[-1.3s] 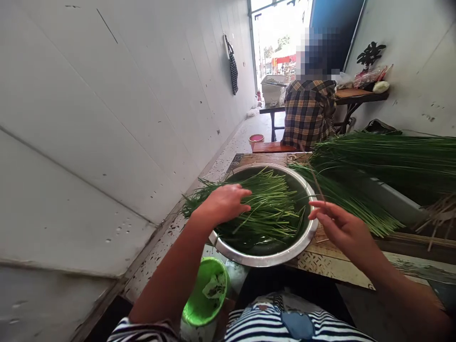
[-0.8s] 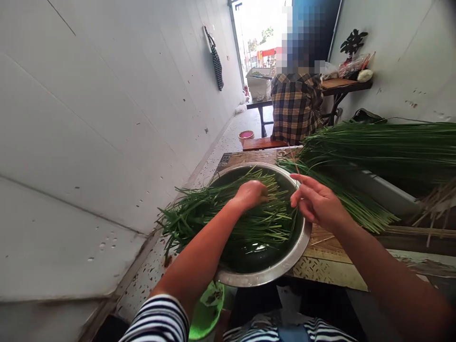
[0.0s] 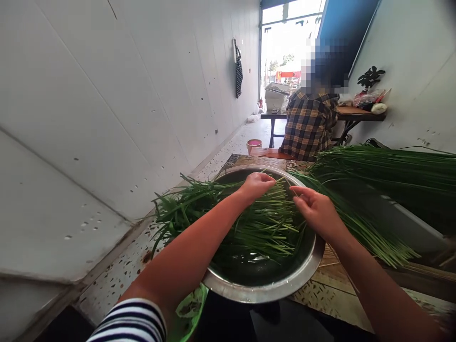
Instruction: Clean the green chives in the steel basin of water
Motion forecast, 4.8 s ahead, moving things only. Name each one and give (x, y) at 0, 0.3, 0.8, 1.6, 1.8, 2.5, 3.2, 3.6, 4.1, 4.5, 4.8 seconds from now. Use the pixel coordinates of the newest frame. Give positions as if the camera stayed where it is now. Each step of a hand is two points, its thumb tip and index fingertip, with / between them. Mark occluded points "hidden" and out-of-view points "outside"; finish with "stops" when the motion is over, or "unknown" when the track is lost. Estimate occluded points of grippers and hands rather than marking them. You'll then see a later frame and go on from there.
thin bamboo skewer: (299, 199) (299, 201) (299, 202) (300, 201) (300, 201) (300, 203) (307, 205) (302, 206) stops
small bunch of green chives: (249, 193) (249, 191) (249, 193) (252, 193) (252, 193) (254, 193) (266, 207) (269, 222) stops
left hand: (276, 183)/(275, 184) (279, 178)/(278, 178) (282, 181)/(279, 179) (285, 181)/(281, 180) (284, 182)/(281, 180) (281, 182)/(285, 181) (295, 197)/(298, 198) (275, 203)/(277, 203) (277, 182)/(279, 182) stops
right hand: (296, 197)/(289, 192) (293, 200)/(285, 190) (295, 201)/(285, 192) (296, 200)/(286, 191) (295, 200)/(285, 191) (294, 198)/(288, 202) (300, 191)/(293, 191) (294, 197)/(292, 205) (292, 199)/(290, 210) stops

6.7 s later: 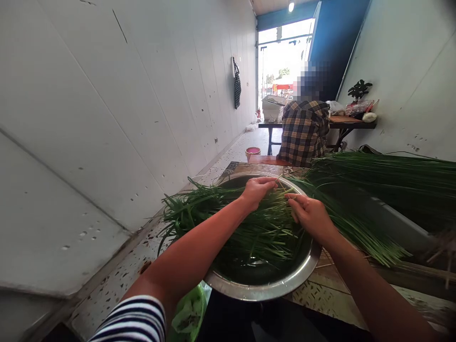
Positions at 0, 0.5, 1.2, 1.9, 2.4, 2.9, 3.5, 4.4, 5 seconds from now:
thin bamboo skewer: (295, 205) (295, 206) (295, 206) (302, 205) (298, 206) (307, 207) (327, 210) (336, 236) (338, 240)
small bunch of green chives: (266, 219) (266, 219) (266, 220) (266, 209) (261, 206) (265, 201) (273, 228) (282, 238) (281, 238)
left hand: (278, 182)/(278, 180) (277, 181)/(277, 180) (276, 182)/(278, 180) (288, 187)/(288, 189) (284, 184)/(284, 186) (289, 209)/(293, 207) (238, 264)/(249, 246) (280, 206)/(281, 207) (289, 198)/(287, 197)
right hand: (288, 199)/(282, 198) (289, 199)/(282, 199) (287, 200)/(281, 200) (291, 194)/(288, 199) (291, 197)/(284, 204) (298, 194)/(292, 201) (311, 201)/(306, 205) (313, 218)/(303, 219) (312, 220)/(303, 223)

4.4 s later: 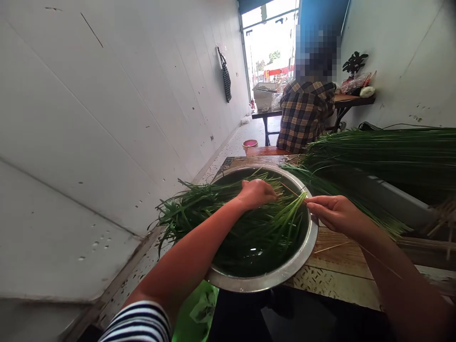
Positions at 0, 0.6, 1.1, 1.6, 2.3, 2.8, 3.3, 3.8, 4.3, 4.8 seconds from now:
left hand: (275, 197)/(276, 197) (282, 187)/(280, 187) (283, 185)/(279, 185) (282, 186)/(279, 185) (283, 188)/(282, 186) (274, 189)/(278, 188) (270, 189)/(275, 191) (282, 186)/(282, 185) stops

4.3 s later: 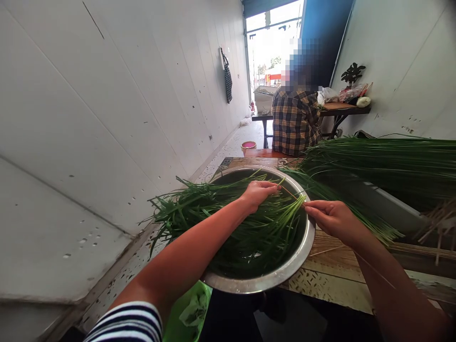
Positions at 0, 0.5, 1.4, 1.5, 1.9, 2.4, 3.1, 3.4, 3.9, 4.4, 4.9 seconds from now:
left hand: (281, 187)/(281, 187) (281, 189)/(282, 187) (285, 195)/(288, 191) (293, 200)/(297, 199) (268, 196)/(270, 194) (269, 195)/(272, 195) (271, 193)/(273, 195) (274, 189)/(277, 186) stops

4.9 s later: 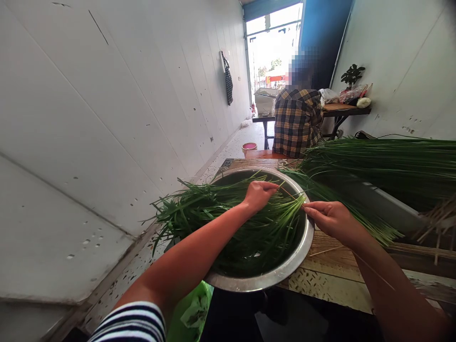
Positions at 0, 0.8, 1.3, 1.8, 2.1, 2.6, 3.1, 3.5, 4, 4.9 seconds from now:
left hand: (276, 191)/(280, 187) (288, 201)/(295, 199) (272, 204)/(277, 205) (273, 187)/(278, 184) (277, 188)/(279, 185) (275, 187)/(277, 184) (275, 187)/(278, 184) (276, 188)/(278, 184) (276, 188)/(279, 184) (287, 201)/(295, 200)

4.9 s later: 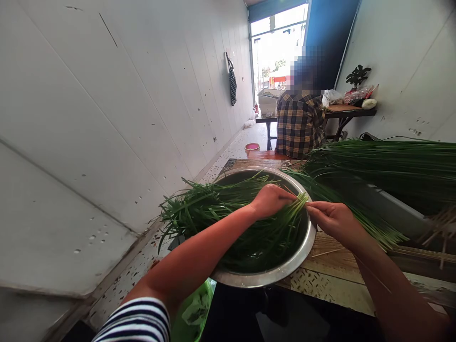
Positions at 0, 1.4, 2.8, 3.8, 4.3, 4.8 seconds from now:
left hand: (290, 201)/(298, 200) (272, 188)/(275, 187) (281, 189)/(281, 187) (281, 189)/(282, 186) (282, 190)/(282, 187) (287, 196)/(291, 196)

